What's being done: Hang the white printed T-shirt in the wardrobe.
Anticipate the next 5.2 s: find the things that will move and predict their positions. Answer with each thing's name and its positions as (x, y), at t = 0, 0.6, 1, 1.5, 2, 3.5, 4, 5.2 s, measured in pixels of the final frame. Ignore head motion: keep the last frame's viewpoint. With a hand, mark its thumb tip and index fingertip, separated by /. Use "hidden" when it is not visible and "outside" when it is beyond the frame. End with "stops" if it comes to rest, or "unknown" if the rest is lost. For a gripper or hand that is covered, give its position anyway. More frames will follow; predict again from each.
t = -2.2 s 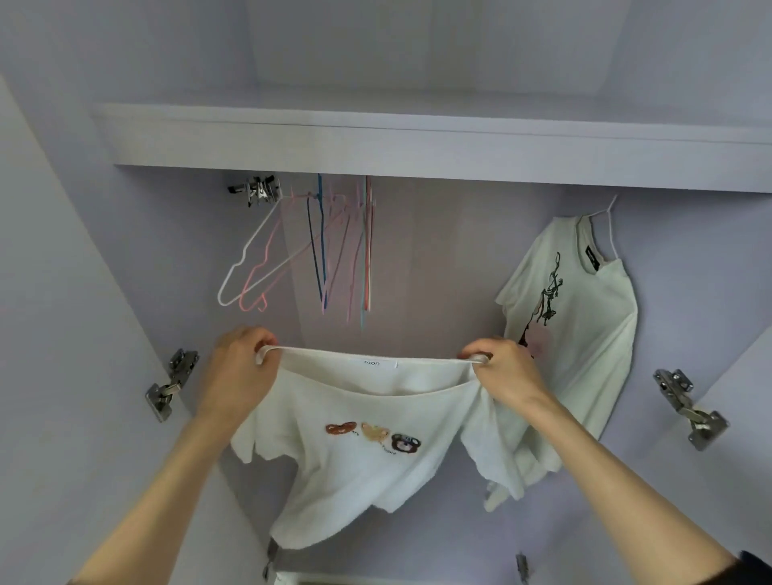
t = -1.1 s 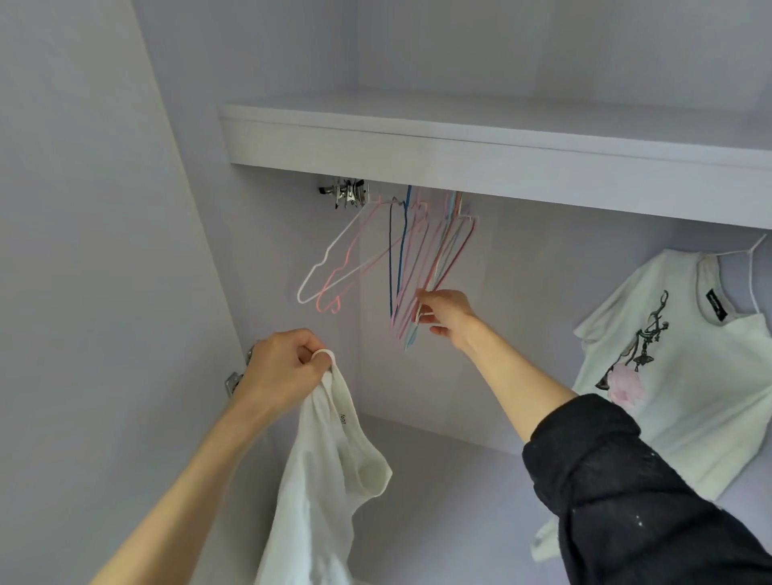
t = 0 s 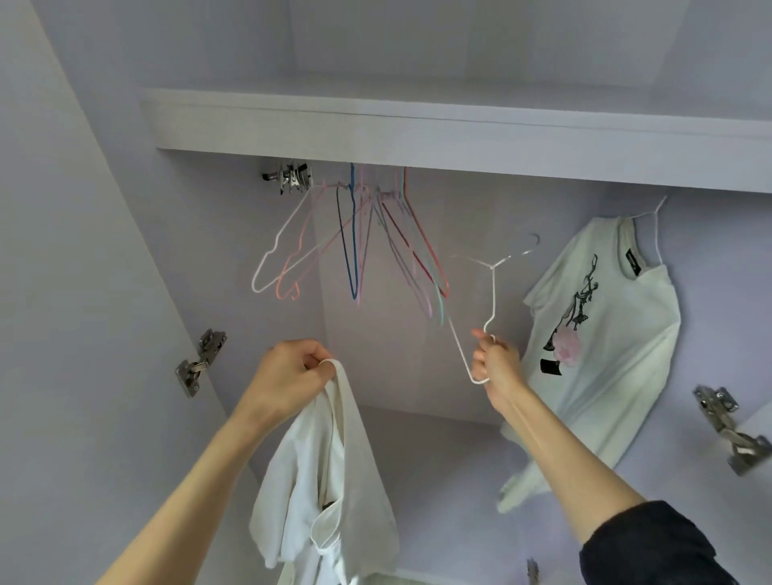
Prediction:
white T-shirt with bear print: (328, 482) (376, 497) (386, 499) (397, 489) (417, 517) (412, 470) (413, 477) (460, 498)
white wire hanger: (473, 302) (524, 411) (505, 407) (546, 345) (585, 338) (479, 386) (457, 407) (494, 401)
left hand: (325, 365)/(336, 372) (364, 388)/(375, 391) (374, 379)/(383, 383) (392, 395)/(398, 395) (410, 394)/(415, 400) (372, 331)/(380, 328) (357, 319)/(366, 314) (388, 390)/(385, 387)
right hand: (479, 342)/(470, 337) (532, 403)/(519, 413) (558, 407)/(556, 435) (576, 371)/(576, 412) (619, 376)/(601, 418) (527, 381)/(526, 430) (504, 391)/(496, 430) (482, 345)/(497, 387)

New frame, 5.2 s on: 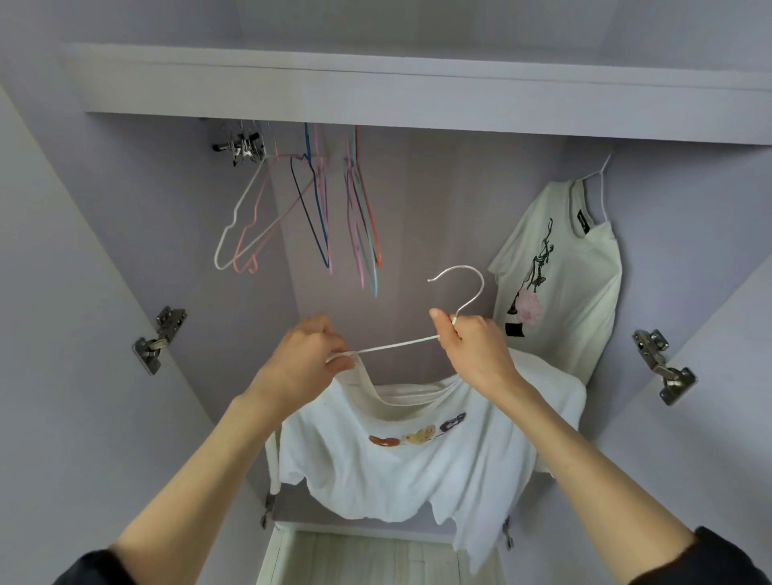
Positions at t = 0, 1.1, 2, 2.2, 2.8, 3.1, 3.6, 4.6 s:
white T-shirt with bear print: (420, 446) (401, 399) (485, 470) (512, 439) (538, 322) (531, 299) (556, 302) (574, 374)
white wire hanger: (449, 356) (373, 311) (513, 346) (532, 318) (580, 207) (572, 193) (606, 191) (685, 243)
left hand: (349, 353)/(347, 352) (272, 329)/(283, 328) (398, 284)/(420, 251) (429, 226)/(465, 163) (416, 202)/(463, 126) (422, 202)/(468, 124) (431, 200)/(467, 124) (710, 534)/(742, 498)
right hand: (436, 304)/(453, 343) (557, 310)/(545, 309) (530, 369)/(509, 359) (532, 337)/(515, 322) (560, 214)/(558, 201) (560, 191)/(561, 178) (599, 208)/(599, 202) outside

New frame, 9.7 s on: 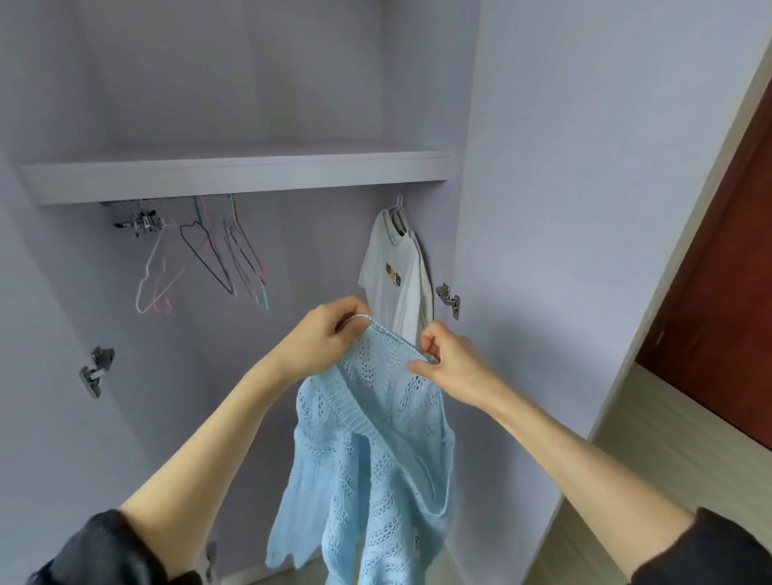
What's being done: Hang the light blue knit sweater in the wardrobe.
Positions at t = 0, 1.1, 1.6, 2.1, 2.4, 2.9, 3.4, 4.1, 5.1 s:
light blue knit sweater: (374, 452) (348, 429) (298, 401) (237, 356) (213, 347) (219, 362) (267, 364) (268, 372) (270, 348)
coral red hanger: (247, 247) (247, 247) (247, 247) (247, 247) (245, 245) (263, 232) (319, 264) (326, 303) (292, 276)
left hand: (366, 316)/(366, 329) (207, 384)/(216, 380) (212, 345)/(215, 339) (208, 309)/(215, 307) (200, 293)/(205, 292) (203, 296)/(206, 299) (241, 299)/(242, 305) (252, 298)/(253, 304) (259, 273)/(265, 274)
right hand: (406, 361)/(423, 354) (436, 316)/(427, 315) (356, 320)/(361, 325) (288, 285)/(288, 294) (261, 265)/(261, 274) (286, 249)/(276, 243) (336, 280)/(348, 294) (346, 278)/(342, 298) (307, 311)/(305, 313)

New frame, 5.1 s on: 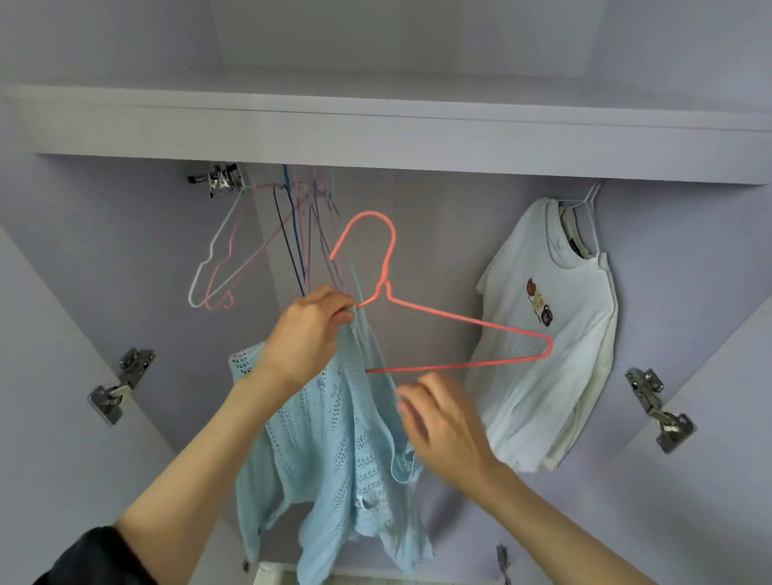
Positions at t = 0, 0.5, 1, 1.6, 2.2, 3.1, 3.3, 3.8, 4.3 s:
light blue knit sweater: (332, 440) (332, 420) (351, 435) (383, 424) (381, 412) (394, 439) (409, 447) (467, 474) (519, 397)
coral red hanger: (392, 332) (326, 322) (360, 348) (374, 324) (393, 303) (393, 337) (426, 349) (506, 374) (545, 285)
left hand: (340, 308)/(349, 308) (267, 305)/(283, 300) (313, 326)/(325, 324) (327, 299)/(331, 298) (273, 301)/(285, 301) (298, 334)/(306, 337) (331, 337)/(341, 338) (389, 341)/(411, 320) (399, 216)/(448, 138)
right hand: (404, 394)/(400, 391) (462, 401)/(457, 394) (438, 345)/(452, 358) (439, 310)/(437, 311) (488, 315)/(499, 314) (489, 345)/(491, 321) (440, 341)/(435, 342) (506, 366)/(494, 358) (535, 280)/(522, 258)

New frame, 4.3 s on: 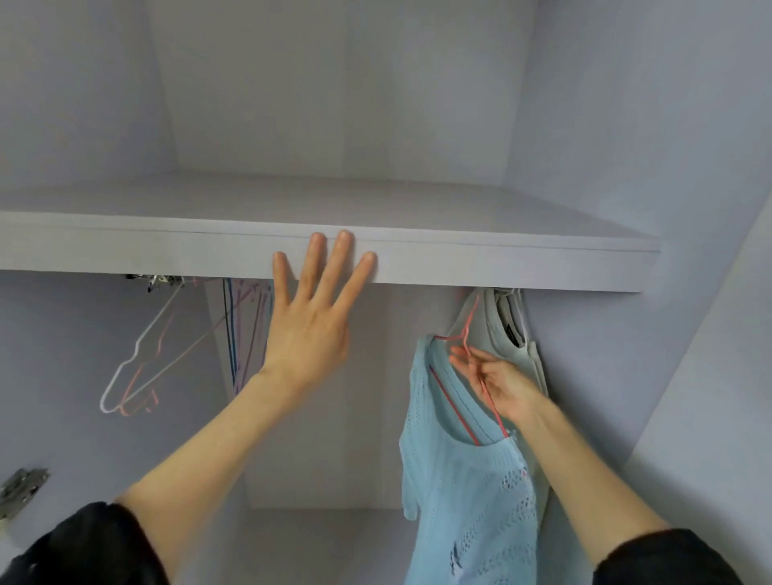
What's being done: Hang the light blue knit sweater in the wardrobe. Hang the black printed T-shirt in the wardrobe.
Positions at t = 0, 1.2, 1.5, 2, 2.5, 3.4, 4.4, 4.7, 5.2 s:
light blue knit sweater: (468, 495) (463, 434) (470, 428) (453, 477) (453, 477) hidden hidden hidden hidden
coral red hanger: (468, 380) (477, 326) (491, 326) (474, 341) hidden hidden hidden hidden hidden
left hand: (320, 317)/(359, 250) (324, 321)/(359, 246) (326, 337)/(359, 254) (436, 470)/(468, 415) unknown
right hand: (465, 371)/(451, 348) (496, 334)/(482, 320) (505, 338)/(497, 325) (572, 514)/(561, 483) unknown

